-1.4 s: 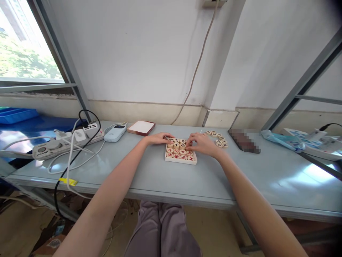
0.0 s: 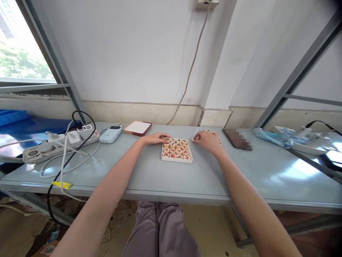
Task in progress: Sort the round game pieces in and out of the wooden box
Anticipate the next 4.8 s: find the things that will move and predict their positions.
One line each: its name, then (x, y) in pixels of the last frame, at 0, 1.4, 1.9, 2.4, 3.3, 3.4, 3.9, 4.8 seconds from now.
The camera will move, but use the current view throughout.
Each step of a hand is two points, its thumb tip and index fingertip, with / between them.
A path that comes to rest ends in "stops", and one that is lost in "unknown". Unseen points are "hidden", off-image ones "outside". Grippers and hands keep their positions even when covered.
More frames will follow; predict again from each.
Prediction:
round wooden game piece: (193, 139) (185, 143) (185, 144) (186, 144) (193, 142) stops
round wooden game piece: hidden hidden hidden hidden (199, 134) (198, 135) (199, 131) (175, 143)
left hand: (170, 142)/(172, 140) (170, 142)/(172, 139) (169, 146)/(173, 138) (167, 150)/(173, 137) (166, 149)/(160, 157) (167, 151)/(161, 158) (172, 146)/(167, 153) (172, 144)/(168, 150)
right hand: (194, 139)/(196, 139) (186, 149)/(185, 145) (186, 148)/(185, 144) (186, 148)/(185, 144) (199, 137)/(198, 136) (198, 137)/(197, 135) (197, 132)/(197, 131) (177, 145)/(176, 140)

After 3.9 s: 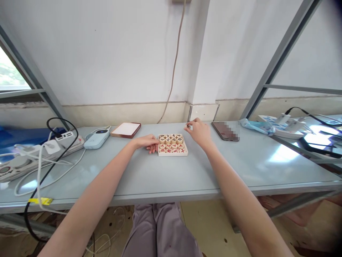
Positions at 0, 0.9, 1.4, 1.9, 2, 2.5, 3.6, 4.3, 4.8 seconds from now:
round wooden game piece: (188, 126) (164, 141) stops
round wooden game piece: hidden hidden hidden hidden hidden (200, 135) (174, 139) (174, 140) (170, 141)
right hand: (186, 128)/(186, 127) (167, 143)/(165, 138) (166, 143)/(164, 138) (198, 134)/(198, 132) (199, 136)/(200, 133) (198, 138)/(197, 137) (172, 143)/(172, 140) (177, 141)/(175, 143) (171, 143)/(171, 142)

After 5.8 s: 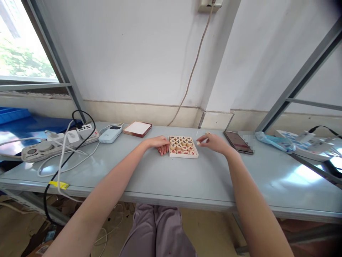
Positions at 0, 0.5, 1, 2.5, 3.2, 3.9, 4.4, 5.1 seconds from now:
round wooden game piece: (199, 142) (186, 143) (186, 145) stops
round wooden game piece: hidden hidden hidden hidden (197, 140) (193, 145) stops
right hand: (199, 144)/(197, 142) (188, 148)/(184, 143) (190, 148)/(186, 144) (204, 141)/(202, 137) (197, 141)/(198, 140) (194, 149)/(191, 145) stops

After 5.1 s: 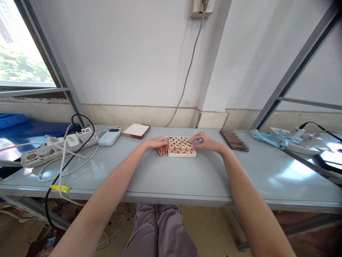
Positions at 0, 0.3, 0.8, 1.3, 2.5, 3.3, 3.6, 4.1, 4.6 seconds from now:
right hand: (192, 148)/(190, 144) (191, 149)/(190, 144) (191, 149)/(190, 145) (202, 139)/(203, 136) (173, 152)/(170, 149) (175, 150)/(177, 152) (175, 151)/(176, 153) (204, 141)/(205, 139) (202, 144)/(203, 142)

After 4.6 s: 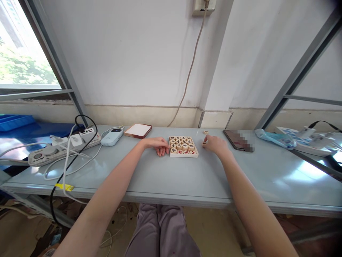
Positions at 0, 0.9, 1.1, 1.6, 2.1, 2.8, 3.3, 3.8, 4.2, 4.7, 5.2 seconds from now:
round wooden game piece: (204, 144) (181, 149) stops
round wooden game piece: hidden hidden hidden (210, 146) (194, 142) (190, 146) (189, 147) (187, 150) stops
right hand: (204, 144)/(205, 142) (182, 153)/(180, 148) (183, 148)/(185, 150) (204, 144)/(214, 145) (193, 143)/(194, 142) (188, 142)/(194, 152) (188, 142)/(192, 150) (187, 144)/(188, 150) (186, 145)/(187, 149) (196, 134)/(197, 127) (203, 134)/(200, 133)

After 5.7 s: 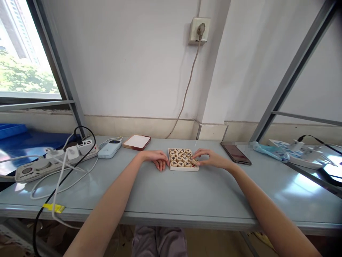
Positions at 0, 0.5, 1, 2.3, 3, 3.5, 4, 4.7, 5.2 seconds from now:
red box lid with white inside: (137, 142) (137, 142) (137, 142) (137, 141) (148, 135) (167, 128) (167, 131) (168, 131) (173, 129)
left hand: (169, 161)/(168, 167) (169, 161)/(168, 167) (169, 160)/(168, 166) (146, 146)/(146, 145) (151, 139)/(153, 136) (167, 138)/(168, 135) (166, 140)/(168, 136) (167, 139)/(168, 135) (168, 132)/(165, 129)
right hand: (197, 164)/(192, 160) (197, 167)/(192, 162) (196, 166)/(192, 163) (198, 151)/(192, 143) (200, 149)/(194, 143) (203, 146)/(200, 140) (203, 147)/(206, 145) (203, 145)/(201, 145) (207, 141)/(206, 144)

